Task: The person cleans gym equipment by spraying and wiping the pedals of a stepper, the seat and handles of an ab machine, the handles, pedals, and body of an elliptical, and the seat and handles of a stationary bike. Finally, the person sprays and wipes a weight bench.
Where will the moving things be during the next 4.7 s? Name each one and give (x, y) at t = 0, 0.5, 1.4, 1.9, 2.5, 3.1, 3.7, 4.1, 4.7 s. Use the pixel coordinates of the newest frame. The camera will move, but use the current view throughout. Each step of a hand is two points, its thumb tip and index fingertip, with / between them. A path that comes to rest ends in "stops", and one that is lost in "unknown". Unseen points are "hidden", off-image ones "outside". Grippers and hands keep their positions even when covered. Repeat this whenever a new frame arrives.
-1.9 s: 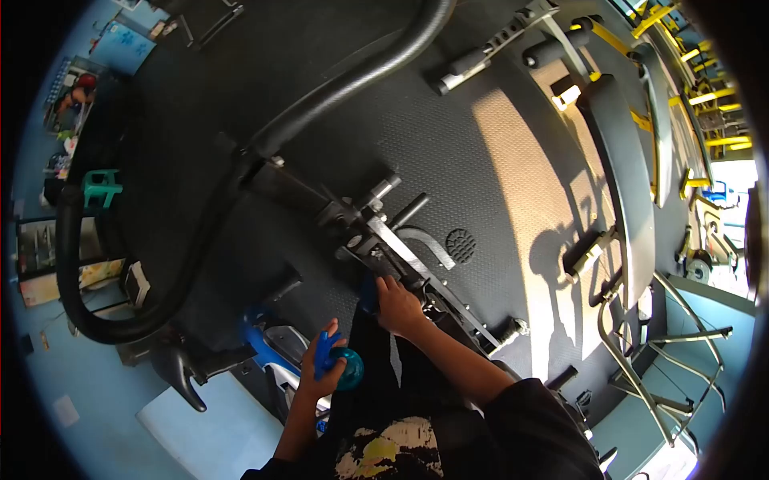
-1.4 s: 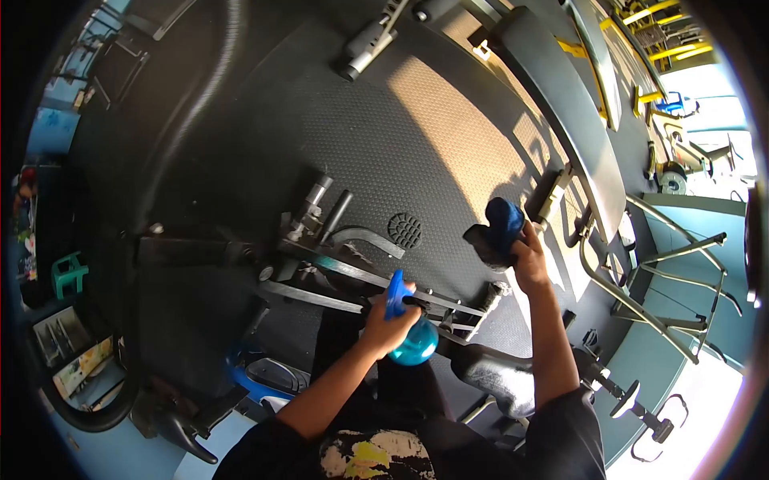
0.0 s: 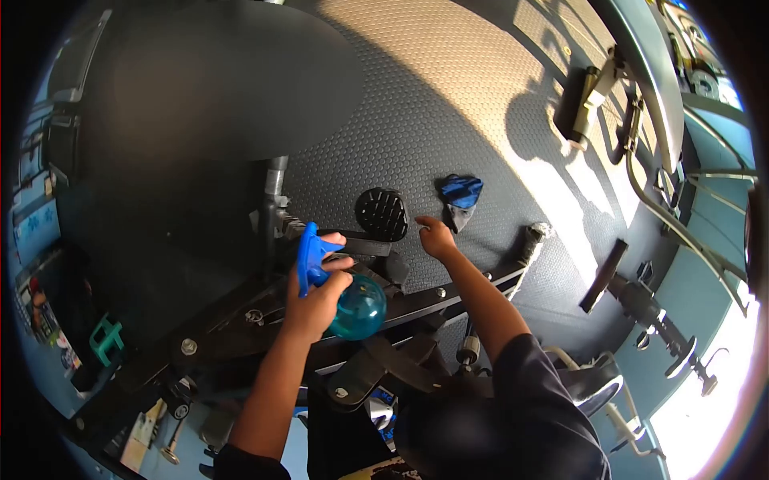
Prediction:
teal spray bottle with blue trigger: (345, 294) (364, 278) (333, 226) (333, 225) (318, 226) (255, 349) (262, 426) (299, 468) (322, 388)
blue and gray cleaning cloth: (459, 198) (457, 196) (394, 199) (396, 181) (446, 210) (347, 227) (345, 223) (417, 249) (435, 431)
left hand: (342, 278)/(335, 236) (367, 281)/(365, 240) (345, 211)/(361, 208) (343, 204)/(349, 199) (323, 203)/(345, 183) (244, 338)/(239, 240) (258, 429)/(249, 363) (302, 467)/(309, 435) (329, 384)/(333, 371)
right hand: (423, 230)/(417, 216) (458, 191)/(476, 197) (376, 250)/(363, 217) (379, 231)/(373, 198) (396, 229)/(397, 198) (332, 231)/(314, 222) (370, 241)/(372, 233) (501, 287)/(476, 278) (429, 462)/(428, 438)

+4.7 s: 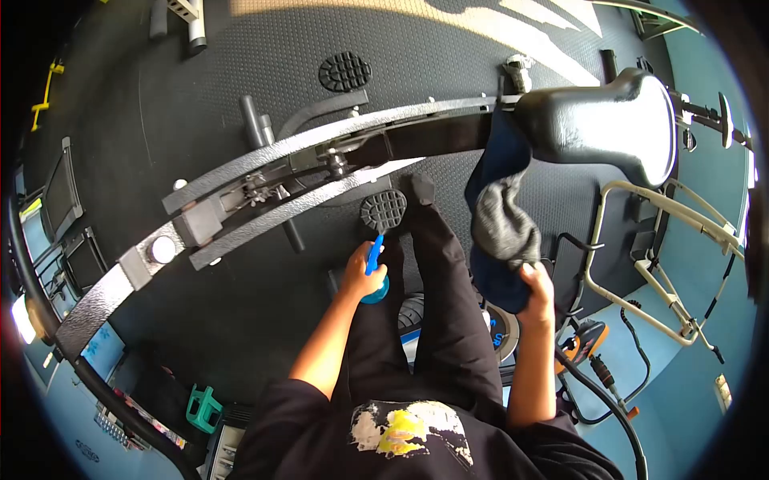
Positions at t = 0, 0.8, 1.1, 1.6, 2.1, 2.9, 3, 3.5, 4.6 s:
teal spray bottle with blue trigger: (375, 276) (373, 253) (372, 253) (361, 254) (351, 262) (364, 305) (392, 307) (496, 347) (744, 214)
blue and gray cleaning cloth: (502, 216) (391, 196) (396, 198) (394, 189) (386, 197) (479, 228) (490, 242) (555, 288) hidden
left hand: (381, 267)/(378, 249) (366, 241)/(370, 215) (365, 241)/(372, 214) (353, 241)/(362, 218) (345, 254)/(343, 223) (363, 299)/(361, 256) (394, 301)/(401, 259) (507, 337)/(542, 282) unknown
right hand: (524, 269)/(506, 243) (389, 231)/(388, 206) (387, 198)/(369, 204) (388, 193)/(396, 193) (371, 228)/(377, 209) (470, 223)/(469, 231) (504, 245)/(495, 253) (567, 291)/(558, 281) unknown

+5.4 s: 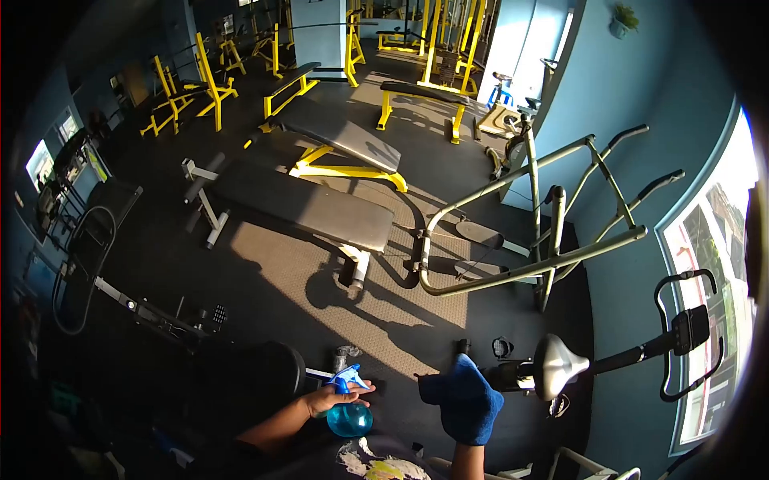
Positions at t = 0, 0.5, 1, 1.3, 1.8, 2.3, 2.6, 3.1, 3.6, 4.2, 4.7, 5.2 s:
teal spray bottle with blue trigger: (348, 410) (387, 284) (384, 247) (364, 232) (308, 208) (256, 197) (257, 198) (247, 199) (235, 206) (230, 214) stops
blue and gray cleaning cloth: (464, 398) (468, 251) (448, 172) (432, 138) (369, 139) (313, 144) (308, 138) (290, 179) (245, 183) (245, 182) (235, 196) (237, 178)
left hand: (357, 397)/(369, 384) (388, 272)/(380, 269) (378, 233)/(373, 236) (358, 220)/(352, 222) (303, 198)/(297, 201) (252, 188)/(249, 190) (255, 191)/(248, 190) (244, 194)/(240, 195) (239, 205)/(229, 205) (232, 214)/(232, 210) stops
right hand: (453, 389)/(457, 388) (454, 243)/(460, 235) (433, 174)/(439, 169) (414, 139)/(420, 137) (352, 144)/(360, 138) (307, 148)/(308, 140) (302, 141)/(301, 136) (286, 185)/(286, 178) (245, 184)/(248, 172) (248, 188)/(242, 174) (233, 208)/(228, 196) (230, 186)/(233, 175)

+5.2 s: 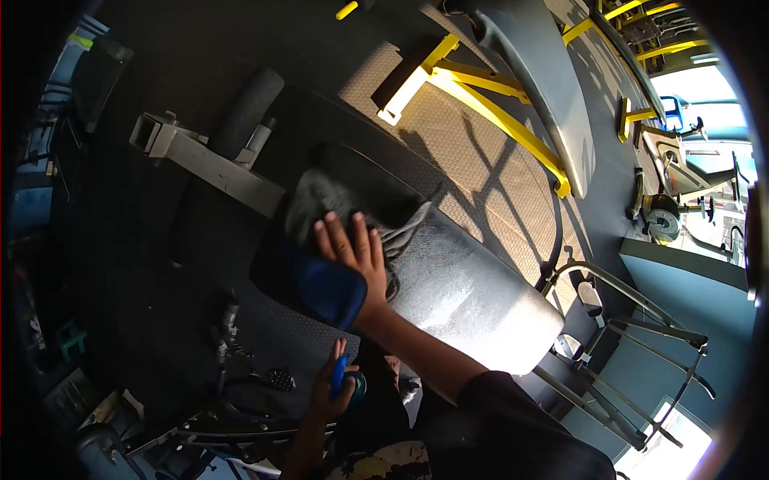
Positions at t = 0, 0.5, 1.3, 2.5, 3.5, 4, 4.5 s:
teal spray bottle with blue trigger: (348, 383) (397, 404) (439, 407) (429, 399) (461, 396) (486, 393) (501, 398)
blue and gray cleaning cloth: (346, 246) (468, 252) (473, 286) (482, 334) (521, 320) (534, 333) (520, 353)
left hand: (348, 381)/(336, 345) (396, 401)/(388, 371) (439, 402)/(428, 376) (428, 396)/(419, 374) (461, 397)/(465, 377) (486, 395)/(493, 378) (499, 398)/(508, 382)
right hand: (322, 277)/(329, 227) (439, 270)/(471, 224) (435, 309)/(466, 243) (468, 351)/(487, 320) (506, 318)/(532, 302) (528, 323)/(549, 318) (508, 363)/(529, 347)

